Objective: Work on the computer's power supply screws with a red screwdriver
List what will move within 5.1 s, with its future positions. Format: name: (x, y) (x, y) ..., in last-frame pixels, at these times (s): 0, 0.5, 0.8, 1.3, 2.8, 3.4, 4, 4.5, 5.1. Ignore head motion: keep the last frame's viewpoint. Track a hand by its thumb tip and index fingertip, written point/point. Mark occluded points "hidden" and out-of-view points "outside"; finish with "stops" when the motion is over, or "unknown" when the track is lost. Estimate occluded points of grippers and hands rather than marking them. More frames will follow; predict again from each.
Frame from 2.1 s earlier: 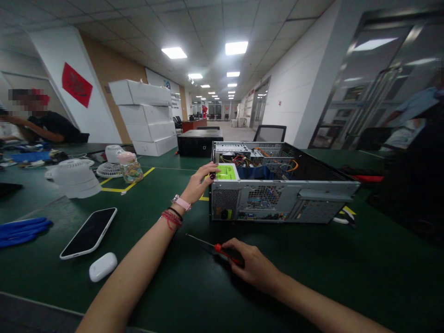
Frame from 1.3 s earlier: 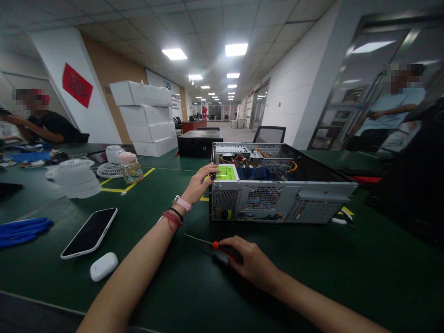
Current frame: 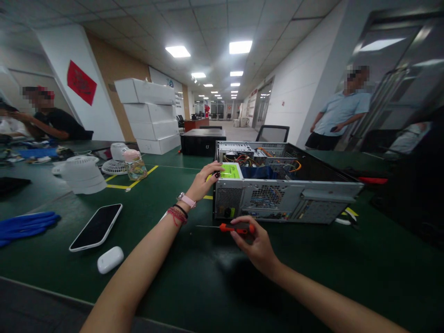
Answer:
red and black screwdriver: (226, 228) (221, 234) (219, 236) (220, 234) (217, 236) (216, 236) (215, 237) (214, 236) (219, 237)
right hand: (232, 232)/(233, 225) (229, 238)/(227, 231) (226, 240)/(224, 233) (228, 239)/(225, 232) (225, 240)/(223, 232) (224, 241)/(221, 233) (223, 243)/(220, 235) (222, 242)/(219, 234) (226, 242)/(223, 234)

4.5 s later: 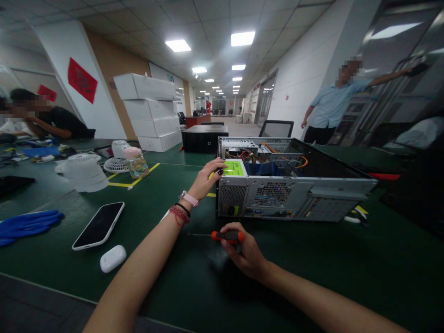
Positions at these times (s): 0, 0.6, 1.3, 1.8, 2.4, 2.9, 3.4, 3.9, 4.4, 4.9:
red and black screwdriver: (218, 235) (222, 236) (243, 237) (248, 237) (267, 226) (292, 224) (300, 225) (294, 257) (291, 260) (287, 263)
small silver screw: (189, 234) (189, 234) (189, 234) (189, 234) (189, 234) (213, 232) (238, 229) (264, 227) (264, 227) (262, 224)
right hand: (225, 241)/(222, 233) (230, 241)/(227, 233) (252, 239)/(250, 234) (257, 239)/(255, 234) (276, 230)/(274, 224) (301, 227)/(301, 222) (312, 226)/(311, 222) (308, 274)/(310, 264) (303, 276)/(303, 270) (297, 281)/(295, 277)

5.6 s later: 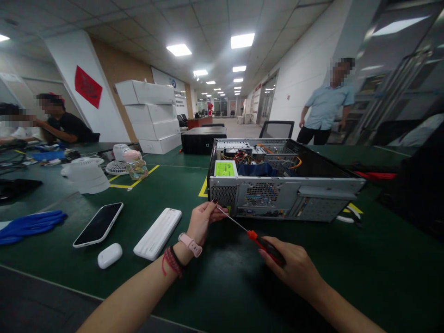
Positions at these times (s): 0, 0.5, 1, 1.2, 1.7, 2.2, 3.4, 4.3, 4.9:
red and black screwdriver: (255, 238) (255, 228) (249, 220) (249, 219) (249, 220) (247, 219) (243, 221) (219, 231) (218, 230)
small silver screw: (217, 205) (219, 195) (217, 186) (217, 185) (218, 187) (218, 187) (217, 188) (215, 187) hidden
left hand: (218, 198)/(220, 208) (198, 188)/(207, 197) (211, 167)/(218, 163) (212, 168)/(219, 168) stops
right hand: (265, 251)/(260, 238) (264, 242)/(259, 226) (257, 235)/(252, 216) (257, 234)/(252, 216) (255, 233)/(251, 215) (254, 233)/(250, 216) (248, 236)/(247, 217) (223, 235)/(213, 245) (215, 242)/(223, 251)

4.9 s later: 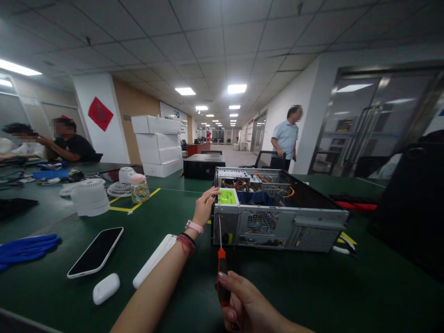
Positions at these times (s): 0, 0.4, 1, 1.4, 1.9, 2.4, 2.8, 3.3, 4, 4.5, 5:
right hand: (221, 271)/(227, 282) (230, 269)/(222, 276) (230, 278)/(233, 281) (229, 274)/(223, 277) (231, 273)/(217, 274) (229, 278)/(228, 279) (229, 276)/(221, 278) (230, 275)/(223, 274) (234, 273)/(227, 284) (234, 268)/(227, 283) (232, 274)/(227, 283)

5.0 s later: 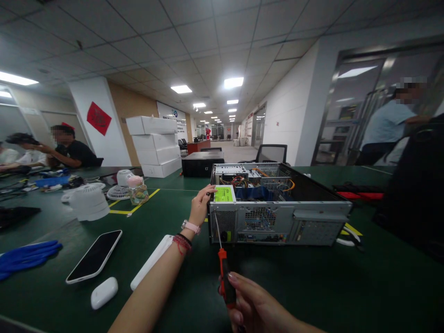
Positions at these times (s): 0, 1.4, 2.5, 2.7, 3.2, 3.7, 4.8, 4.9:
right hand: (229, 273)/(225, 283) (229, 276)/(232, 280) (229, 274)/(223, 275) (229, 275)/(229, 276) (226, 284)/(227, 277) (230, 283)/(218, 278) (225, 283)/(225, 280) (225, 282)/(225, 280)

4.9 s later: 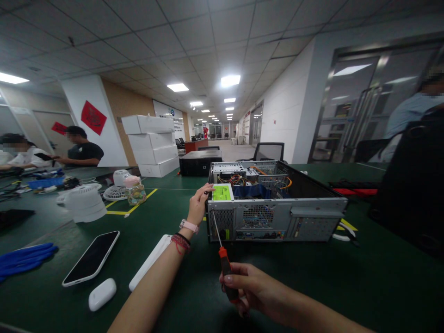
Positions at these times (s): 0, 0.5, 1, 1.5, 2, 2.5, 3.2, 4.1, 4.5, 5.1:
right hand: (223, 280)/(223, 278) (225, 279)/(220, 279) (224, 284)/(223, 280) (226, 283)/(219, 276) (229, 287)/(217, 280) (226, 292)/(222, 280) (226, 285)/(215, 276) (226, 283)/(211, 275) (225, 283)/(211, 274) (226, 280)/(223, 277)

